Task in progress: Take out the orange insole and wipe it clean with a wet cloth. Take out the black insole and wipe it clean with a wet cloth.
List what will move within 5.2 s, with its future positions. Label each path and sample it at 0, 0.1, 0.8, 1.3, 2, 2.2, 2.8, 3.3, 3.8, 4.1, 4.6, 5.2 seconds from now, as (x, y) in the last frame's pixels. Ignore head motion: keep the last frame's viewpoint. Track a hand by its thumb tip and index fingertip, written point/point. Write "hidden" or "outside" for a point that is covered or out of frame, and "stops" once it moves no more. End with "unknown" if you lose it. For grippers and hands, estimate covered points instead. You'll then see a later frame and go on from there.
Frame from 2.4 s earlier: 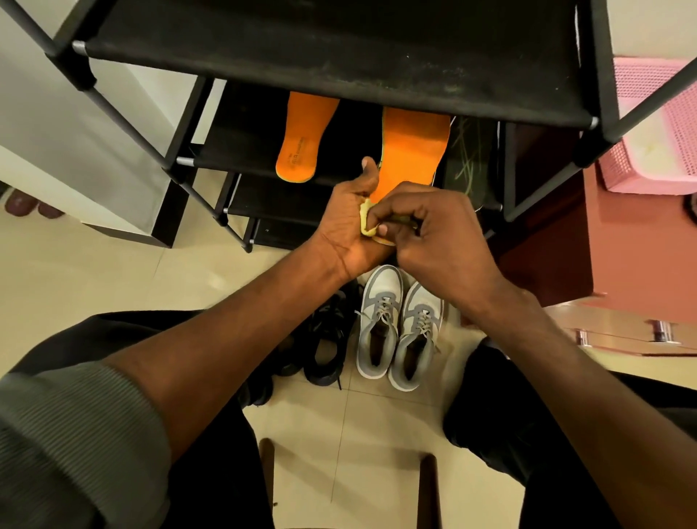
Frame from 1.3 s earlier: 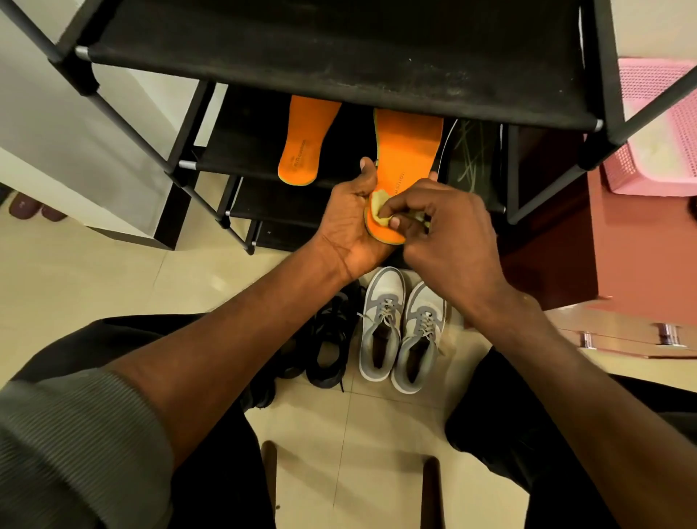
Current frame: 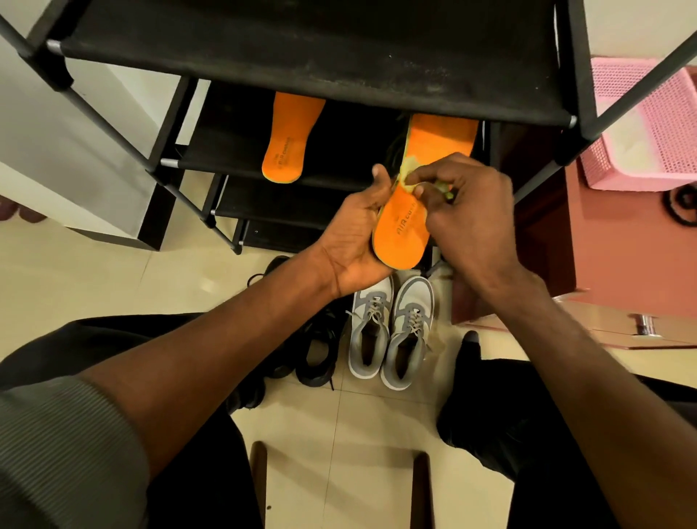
orange insole: (427, 164) (412, 160) (393, 156) (353, 161) (340, 135) (348, 131) stops
yellow cloth: (411, 172) (377, 200) (398, 194) (408, 201) (385, 179) (372, 181) (417, 194) (430, 205) (452, 185) (452, 193) (426, 205) (415, 248)
black insole: hidden hidden hidden (404, 145) (404, 145) (404, 145) (404, 145) (404, 145) (404, 145) (411, 151) (374, 182) (374, 241)
left hand: (387, 172)/(430, 194) (371, 160)/(418, 181) (373, 163)/(408, 172) (359, 193)/(358, 183) (338, 153)/(327, 143) (348, 158)/(333, 152) (406, 162)/(404, 192) (417, 201)/(408, 195) (388, 161)/(381, 157) (410, 160)/(377, 141) (369, 211)/(363, 201) (323, 148)/(364, 188)
right hand: (420, 188)/(406, 178) (391, 214)/(375, 207) (414, 208)/(397, 197) (413, 197)/(406, 186) (398, 181)/(395, 171) (385, 181)/(381, 170) (430, 188)/(420, 180) (428, 193)/(438, 197) (455, 187)/(471, 173) (465, 193)/(464, 175) (424, 171)/(420, 195) (390, 218)/(393, 228)

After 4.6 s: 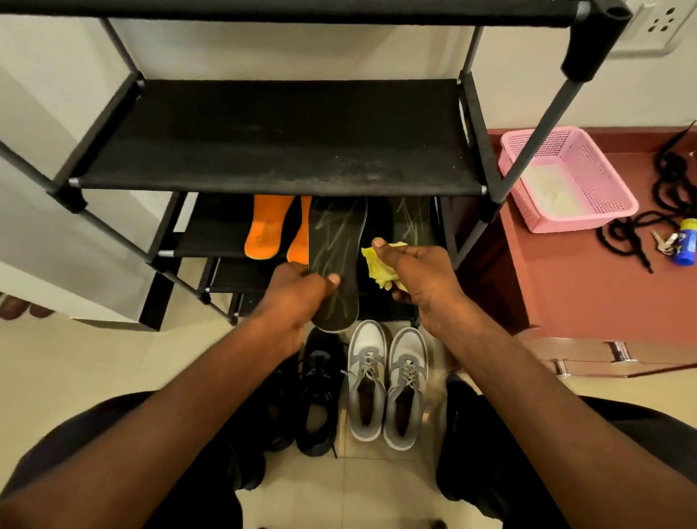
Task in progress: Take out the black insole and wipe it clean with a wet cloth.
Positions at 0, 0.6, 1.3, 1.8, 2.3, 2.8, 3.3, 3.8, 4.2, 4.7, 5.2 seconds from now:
yellow cloth: (382, 267) (378, 305) (375, 261) (362, 264) (365, 265) (364, 260) (360, 260) (358, 272) (353, 281) (360, 274) (362, 274)
black insole: (337, 253) (342, 304) (328, 316) (335, 339) (343, 336) (344, 330) (343, 330) (339, 336) (337, 338) (345, 345) (344, 350)
left hand: (335, 278)/(330, 270) (288, 232)/(330, 258) (311, 236)/(351, 254) (335, 251)/(363, 267) (343, 246)/(372, 262) (343, 242)/(374, 258) (340, 240)/(378, 252) (345, 240)/(377, 261) (344, 244)/(372, 261) (350, 248)/(386, 262) (347, 256)/(385, 271)
right hand: (375, 240)/(377, 259) (352, 283)/(358, 290) (366, 258)/(367, 240) (352, 270)/(360, 249) (374, 258)/(362, 243) (363, 246)/(374, 233) (358, 252)/(366, 226) (356, 252)/(354, 242) (354, 258)/(349, 248) (364, 247)/(362, 237) (366, 250)/(361, 240)

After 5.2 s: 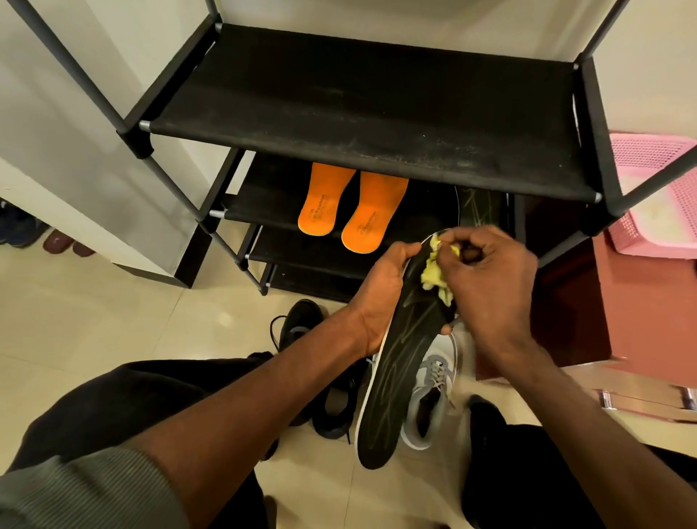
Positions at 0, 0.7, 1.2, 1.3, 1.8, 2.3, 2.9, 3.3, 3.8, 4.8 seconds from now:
yellow cloth: (436, 270) (400, 301) (451, 264) (427, 280) (426, 274) (395, 309) (416, 290) (442, 270) (426, 282) (443, 261)
black insole: (404, 349) (404, 335) (419, 334) (413, 331) (410, 333) (394, 336) (401, 335) (407, 335) (394, 332) (401, 328)
left hand: (423, 249)/(465, 272) (395, 238)/(423, 233) (431, 244)/(457, 221) (418, 237)/(442, 216) (417, 245)/(446, 246) (394, 237)/(421, 239) (416, 247)/(452, 262) (427, 246)/(454, 258) (420, 243)/(449, 264) (454, 259)/(445, 250)
right hand: (444, 245)/(442, 233) (402, 269)/(398, 258) (457, 237)/(455, 235) (432, 254)/(428, 246) (445, 245)/(441, 238) (395, 276)/(390, 270) (422, 257)/(417, 252) (455, 240)/(449, 232) (425, 252)/(422, 244) (453, 233)/(448, 229)

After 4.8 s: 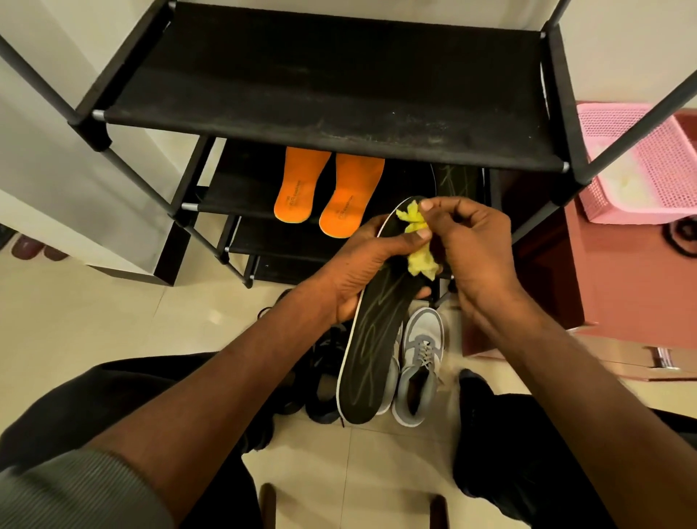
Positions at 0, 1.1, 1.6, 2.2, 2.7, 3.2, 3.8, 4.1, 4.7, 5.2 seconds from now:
yellow cloth: (419, 240) (417, 229) (421, 222) (399, 226) (398, 235) (431, 225) (387, 249) (436, 220) (434, 225) (401, 248)
black insole: (381, 309) (383, 307) (380, 299) (389, 305) (380, 311) (382, 316) (369, 321) (384, 318) (376, 316) (369, 313)
left hand: (429, 237)/(421, 229) (407, 242)/(413, 235) (392, 205)/(417, 222) (387, 207)/(426, 226) (394, 211)/(430, 231) (402, 222)/(434, 248) (391, 229)/(412, 241) (421, 229)/(442, 245) (398, 215)/(434, 237) (383, 211)/(421, 233)
right hand: (428, 211)/(423, 208) (428, 229)/(428, 217) (441, 204)/(427, 207) (409, 236)/(399, 215) (405, 243)/(396, 225) (433, 224)/(424, 210) (393, 252)/(381, 239) (447, 220)/(433, 205) (435, 224)/(429, 210) (414, 256)/(398, 243)

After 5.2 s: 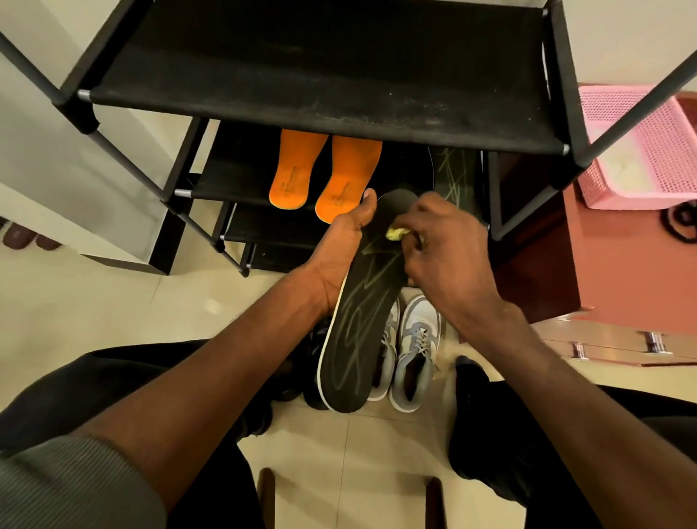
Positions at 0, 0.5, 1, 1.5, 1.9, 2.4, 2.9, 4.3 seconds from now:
yellow cloth: (397, 233) (429, 218) (403, 230) (410, 224) (412, 224) (393, 240) (380, 253) (396, 243)
black insole: (366, 299) (376, 298) (369, 297) (368, 297) (373, 298) (365, 294) (365, 296) (381, 293)
right hand: (411, 241)/(395, 228) (433, 218)/(423, 205) (400, 234)/(394, 220) (404, 224)/(400, 212) (408, 222)/(404, 213) (388, 239)/(381, 229) (375, 251)/(366, 241) (382, 240)/(380, 234)

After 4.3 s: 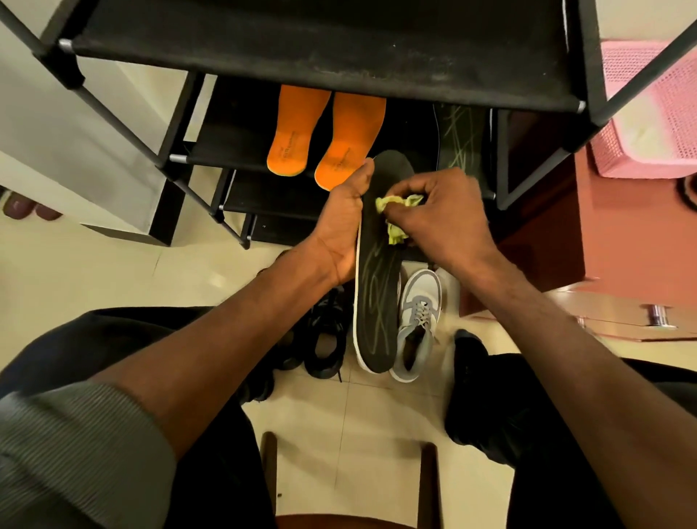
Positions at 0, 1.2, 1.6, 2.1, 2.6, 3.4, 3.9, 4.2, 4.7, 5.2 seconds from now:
yellow cloth: (396, 209) (453, 167) (462, 158) (413, 180) (369, 216) (383, 200) (448, 161) (446, 168) (436, 172) (422, 182)
black insole: (380, 262) (391, 271) (392, 271) (382, 260) (373, 254) (372, 254) (375, 253) (370, 252) (367, 251) (360, 254)
left hand: (371, 165)/(411, 185) (404, 175)/(450, 196) (407, 175)/(448, 197) (378, 157)/(423, 181) (360, 156)/(403, 170) (372, 155)/(410, 171) (386, 151)/(421, 157) (383, 147)/(424, 174) (384, 143)/(422, 176) (374, 147)/(416, 174)
right hand: (382, 206)/(380, 200) (446, 152)/(444, 145) (457, 144)/(452, 134) (407, 179)/(400, 163) (366, 220)/(355, 210) (375, 198)/(366, 186) (444, 153)/(436, 138) (443, 162)/(437, 150) (433, 168)/(426, 154) (420, 180)/(412, 168)

